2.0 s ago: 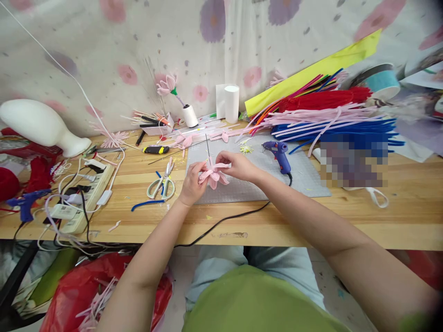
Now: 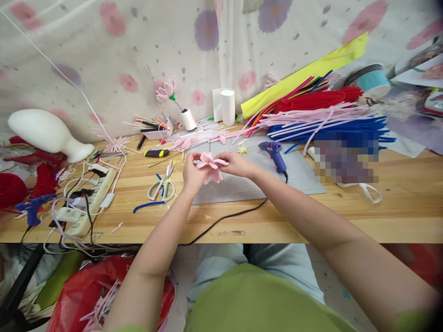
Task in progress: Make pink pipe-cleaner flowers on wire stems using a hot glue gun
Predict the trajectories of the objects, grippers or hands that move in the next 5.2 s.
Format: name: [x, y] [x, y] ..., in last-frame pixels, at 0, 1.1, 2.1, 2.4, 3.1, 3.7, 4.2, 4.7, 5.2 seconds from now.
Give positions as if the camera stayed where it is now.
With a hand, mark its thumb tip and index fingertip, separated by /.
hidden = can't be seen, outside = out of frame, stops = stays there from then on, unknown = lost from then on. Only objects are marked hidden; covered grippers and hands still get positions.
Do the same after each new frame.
pink pipe-cleaner flower on wire stem: [212, 167] [197, 160] [197, 160] [208, 167] [211, 167] [206, 164] [209, 158] [209, 152] [209, 152]
left hand: [214, 165]/[203, 158] [201, 161]/[201, 160] [190, 161]/[196, 160] [187, 158]/[193, 159] [202, 165]/[202, 161] [202, 163]/[202, 160] [208, 167]/[209, 165] [207, 159]/[207, 158] [205, 163]/[204, 165]
right hand: [218, 169]/[214, 167] [222, 156]/[214, 150] [205, 163]/[202, 162] [214, 168]/[214, 170] [218, 170]/[214, 172] [212, 166]/[209, 168] [215, 157]/[221, 163] [214, 151]/[221, 159] [214, 151]/[220, 158]

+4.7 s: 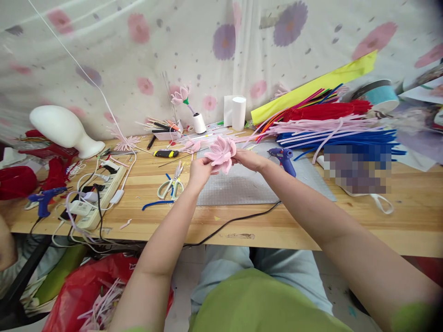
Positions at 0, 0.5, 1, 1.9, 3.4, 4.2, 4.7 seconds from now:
pink pipe-cleaner flower on wire stem: [221, 154] [221, 154] [223, 155] [215, 153] [206, 152] [205, 151] hidden
left hand: [219, 161]/[219, 160] [217, 164]/[216, 167] [216, 164]/[213, 165] [221, 152]/[225, 155] [209, 155]/[213, 161] [214, 158]/[213, 161] unknown
right hand: [227, 153]/[233, 161] [227, 153]/[232, 160] [229, 155]/[233, 162] [220, 160]/[221, 159] [224, 162]/[227, 166] [234, 153]/[237, 148] [231, 155]/[233, 148]

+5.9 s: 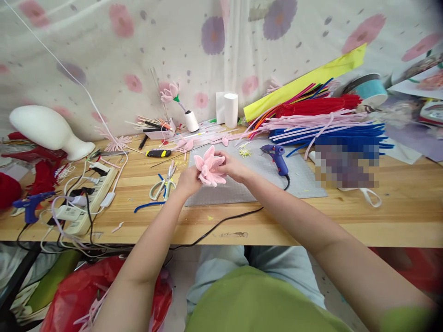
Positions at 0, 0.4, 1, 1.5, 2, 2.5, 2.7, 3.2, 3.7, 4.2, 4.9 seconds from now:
pink pipe-cleaner flower on wire stem: [210, 167] [211, 169] [209, 163] [212, 167] [207, 165] [205, 161] [204, 159] [204, 158] [208, 162] stops
left hand: [204, 177]/[204, 176] [205, 178]/[202, 178] [206, 174]/[204, 174] [209, 178]/[207, 179] [206, 178]/[207, 178] [204, 173]/[203, 171] [201, 169]/[202, 170] [202, 169]/[201, 166] [201, 170]/[199, 167] [202, 171]/[200, 166] [201, 171]/[197, 163]
right hand: [211, 172]/[210, 157] [209, 174]/[210, 160] [210, 167]/[216, 151] [209, 173]/[215, 155] [207, 171]/[211, 152] [212, 157]/[221, 159] [213, 155]/[223, 160] [219, 155]/[226, 159] [221, 155]/[226, 162] [216, 164]/[216, 166] [214, 160]/[216, 168]

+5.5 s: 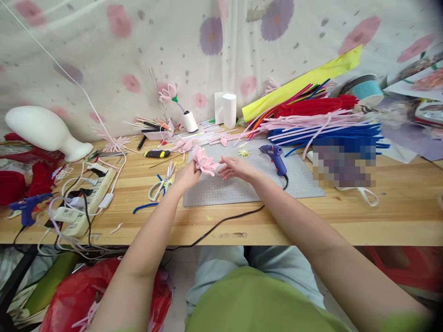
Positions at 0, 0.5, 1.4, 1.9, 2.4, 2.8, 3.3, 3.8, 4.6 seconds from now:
pink pipe-cleaner flower on wire stem: [204, 161] [217, 162] [218, 168] stops
blue hot glue gun: [275, 156] [275, 156] [275, 156] [275, 156] [275, 156] [275, 156] [275, 156] [275, 154] [265, 139]
pink pipe-cleaner petal: [187, 146] [187, 146] [177, 153] [171, 157] [184, 166] [192, 167] [191, 149] [191, 166] [201, 165]
pink pipe-cleaner petal: [224, 142] [224, 142] [224, 142] [235, 164] [226, 142] [228, 143] [230, 145] stops
left hand: [201, 169]/[198, 165] [207, 171]/[208, 164] unknown
right hand: [221, 156]/[219, 164] [233, 163]/[235, 169] [239, 163]/[240, 167] [238, 164]/[236, 165] [227, 151]/[220, 143] [208, 151]/[204, 142] [199, 154]/[202, 151] [275, 173]/[282, 175] [255, 147]/[254, 151]

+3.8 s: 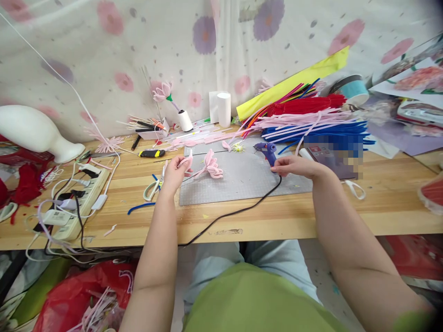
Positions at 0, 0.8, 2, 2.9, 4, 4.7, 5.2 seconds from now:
blue hot glue gun: [268, 152] [258, 137] [238, 145] stops
pink pipe-cleaner petal: [186, 165] [196, 164] [202, 161] [198, 160] stops
left hand: [191, 162]/[188, 160] [199, 160]/[197, 160] [206, 158]/[202, 158] stops
right hand: [268, 170]/[275, 172] [248, 145]/[248, 149] [231, 152]/[239, 157] [229, 152]/[236, 155] stops

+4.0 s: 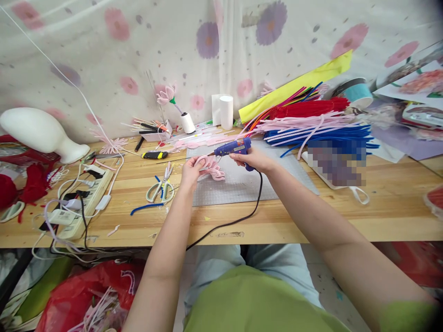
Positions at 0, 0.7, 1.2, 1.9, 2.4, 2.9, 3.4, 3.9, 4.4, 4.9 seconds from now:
pink pipe-cleaner flower on wire stem: [216, 171] [216, 171] [216, 171] [216, 171] [216, 171] [216, 171] [216, 171] [198, 151] [212, 159] [230, 167]
blue hot glue gun: [236, 148] [236, 147] [238, 147] [237, 147] [277, 143] [271, 151] stops
pink pipe-cleaner petal: [201, 162] [201, 162] [201, 162] [199, 163] [184, 161] [183, 164] [195, 166] [181, 157] [191, 159] [189, 162]
left hand: [207, 159]/[204, 159] [206, 159]/[204, 159] [207, 158]/[204, 159] [205, 159]/[202, 159] [187, 157]/[185, 156] [183, 161]/[184, 161] [195, 164]/[194, 165] [184, 151]/[184, 150] [205, 152]/[205, 152] [194, 160]/[190, 156]
right hand: [230, 156]/[238, 160] [230, 155]/[239, 160] [230, 155]/[240, 159] [228, 154]/[239, 159] [265, 146]/[268, 151] [263, 159]/[277, 152] [244, 170]/[252, 175] [221, 170]/[218, 164] [207, 163]/[209, 162] [234, 167]/[233, 165]

